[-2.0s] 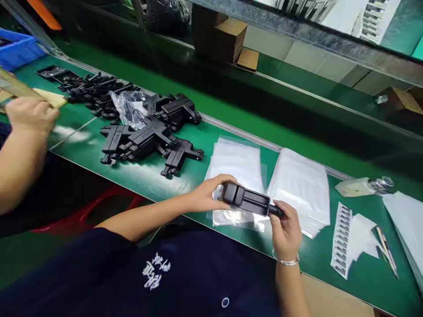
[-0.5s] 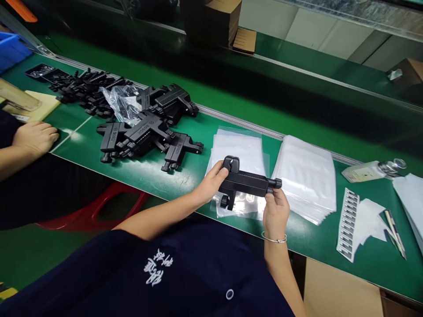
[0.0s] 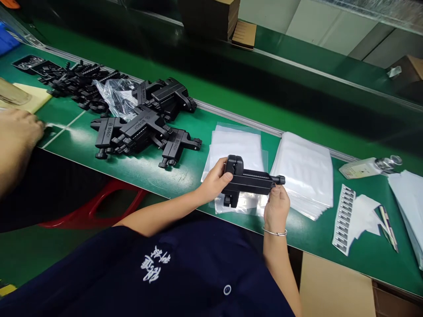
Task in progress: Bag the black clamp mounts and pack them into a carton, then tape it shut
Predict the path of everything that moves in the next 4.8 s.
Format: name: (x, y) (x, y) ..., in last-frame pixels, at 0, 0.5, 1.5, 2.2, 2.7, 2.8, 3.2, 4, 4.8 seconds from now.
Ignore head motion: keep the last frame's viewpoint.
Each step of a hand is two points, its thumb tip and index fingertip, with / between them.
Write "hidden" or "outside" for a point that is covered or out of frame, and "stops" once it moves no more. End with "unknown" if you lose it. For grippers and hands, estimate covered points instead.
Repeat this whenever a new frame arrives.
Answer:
black clamp mount: (250, 181) (252, 173) (259, 191) (246, 184) (238, 187) (234, 176) stops
left hand: (233, 171)/(235, 162) (233, 152)/(238, 159) (235, 201)/(249, 172) (231, 167)/(237, 179) (239, 168)/(244, 179) (235, 161)/(233, 165) (233, 163)/(229, 155) (316, 232)/(323, 225) (345, 247)/(344, 244)
right hand: (273, 187)/(267, 185) (262, 203)/(269, 184) (264, 205)/(268, 184) (261, 197)/(269, 187) (274, 205)/(283, 187) (347, 220)/(348, 213) (333, 238)/(339, 240) (334, 242)/(326, 241) (344, 249)/(339, 239)

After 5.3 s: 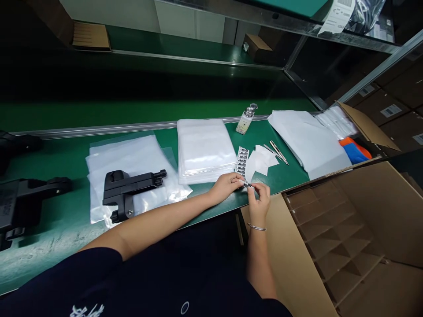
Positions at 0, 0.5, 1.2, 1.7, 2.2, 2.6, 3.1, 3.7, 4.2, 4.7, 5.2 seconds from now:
black clamp mount: (132, 187) (132, 187) (142, 197) (141, 197) (140, 196) (151, 193) (143, 185) (158, 191) (180, 195) (183, 206) (187, 217)
small barcode sticker: (250, 185) (253, 182) (139, 198) (138, 199) (138, 199) (139, 195) (141, 190) (166, 188) (189, 187) hidden hidden
clear plastic bag: hidden hidden hidden hidden hidden hidden (142, 196) (141, 194) (139, 194) (141, 195) (148, 206)
left hand: (245, 183)/(243, 182) (161, 189)/(172, 181) (126, 201)/(136, 187) (125, 202)/(136, 187) (125, 211)/(138, 204) (131, 209)/(143, 203) (114, 206)/(122, 189) (157, 218)/(159, 207) (139, 215)/(145, 217) (116, 193)/(125, 194) (149, 199)/(151, 203)
right hand: (250, 187)/(249, 185) (256, 184)/(255, 187) (142, 191)/(146, 197) (141, 191)/(146, 197) (144, 187)/(148, 190) (154, 195)/(153, 181) (153, 195)/(153, 175) (163, 186)/(172, 173) (185, 195)/(193, 172) unknown

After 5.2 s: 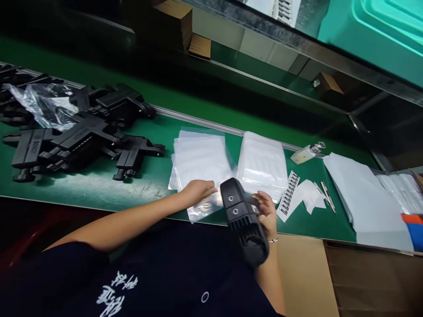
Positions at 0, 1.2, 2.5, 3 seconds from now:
black clamp mount: (245, 220) (233, 174) (212, 188) (233, 193)
clear plastic bag: (215, 195) (215, 168) (227, 206) (228, 205)
left hand: (213, 189)/(210, 192) (247, 203)/(260, 198) (203, 197)/(217, 187) (225, 204)/(230, 158)
right hand: (258, 215)/(254, 193) (242, 192)/(244, 186) (222, 206)/(209, 204) (239, 209)/(242, 189)

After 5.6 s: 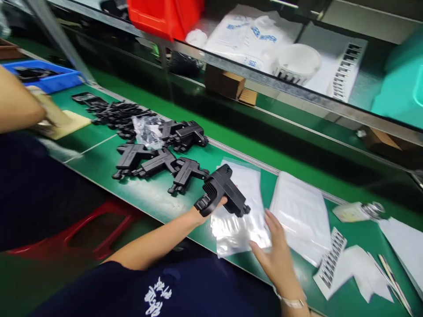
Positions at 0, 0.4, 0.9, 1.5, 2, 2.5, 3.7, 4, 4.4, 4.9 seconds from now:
black clamp mount: (223, 188) (247, 227) (259, 235) (269, 235) (249, 230) (243, 217) (270, 223) (268, 221) (259, 215) (238, 191)
left hand: (229, 199)/(235, 187) (242, 214)/(244, 208) (259, 219)/(253, 215) (245, 233)/(263, 226) (238, 239)/(240, 211) (234, 198)/(234, 195) (266, 220)/(257, 202) (262, 216)/(255, 200) (255, 214)/(248, 197) (222, 175)/(228, 183)

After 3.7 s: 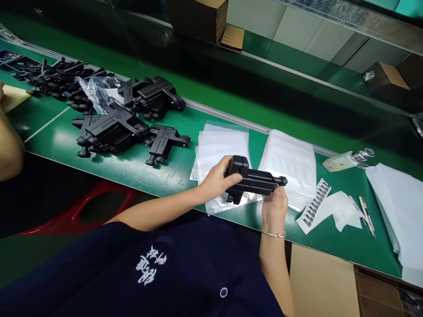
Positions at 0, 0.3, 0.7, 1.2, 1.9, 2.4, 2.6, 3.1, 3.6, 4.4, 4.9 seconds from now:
black clamp mount: (252, 180) (251, 179) (243, 175) (221, 154) (247, 191) (256, 192) (258, 192) (240, 181) (215, 176) (214, 170) (214, 170)
left hand: (244, 177)/(239, 162) (241, 174)/(237, 161) (233, 173)/(230, 158) (199, 138)/(209, 147) (236, 190)/(251, 159) (243, 202)/(256, 167) (234, 202)/(249, 169) (224, 163)/(233, 174) (217, 157)/(221, 162) (293, 215)/(302, 211) (295, 212)/(300, 208)
right hand: (278, 187)/(271, 185) (275, 186)/(269, 182) (268, 180)/(261, 178) (223, 194)/(223, 182) (258, 184)/(246, 183) (265, 199)/(260, 187) (268, 206)/(269, 182) (252, 190)/(255, 183) (269, 192)/(273, 178) (306, 219)/(305, 214) (302, 221)/(303, 214)

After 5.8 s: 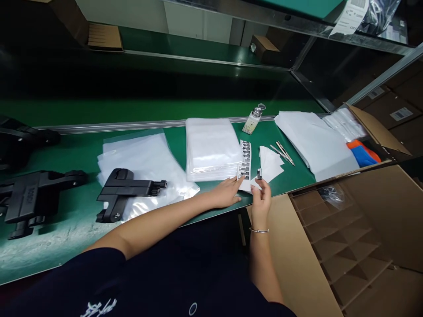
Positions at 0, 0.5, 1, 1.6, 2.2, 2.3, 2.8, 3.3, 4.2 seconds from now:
black clamp mount: (130, 189) (134, 188) (147, 192) (147, 192) (149, 191) (151, 189) (148, 191) (181, 175) (202, 170)
small barcode sticker: (259, 173) (214, 177) (148, 192) (149, 193) (151, 192) (154, 191) (150, 192) hidden hidden
left hand: (242, 199)/(247, 177) (120, 182)/(134, 175) (136, 191)/(146, 180) unknown
right hand: (255, 188)/(258, 180) (220, 180)/(219, 181) (151, 185)/(155, 192) (151, 186)/(155, 192) (159, 179)/(162, 182) (164, 181)/(165, 174) (163, 188)/(161, 173) (192, 177)/(195, 167) (210, 176)/(210, 165)

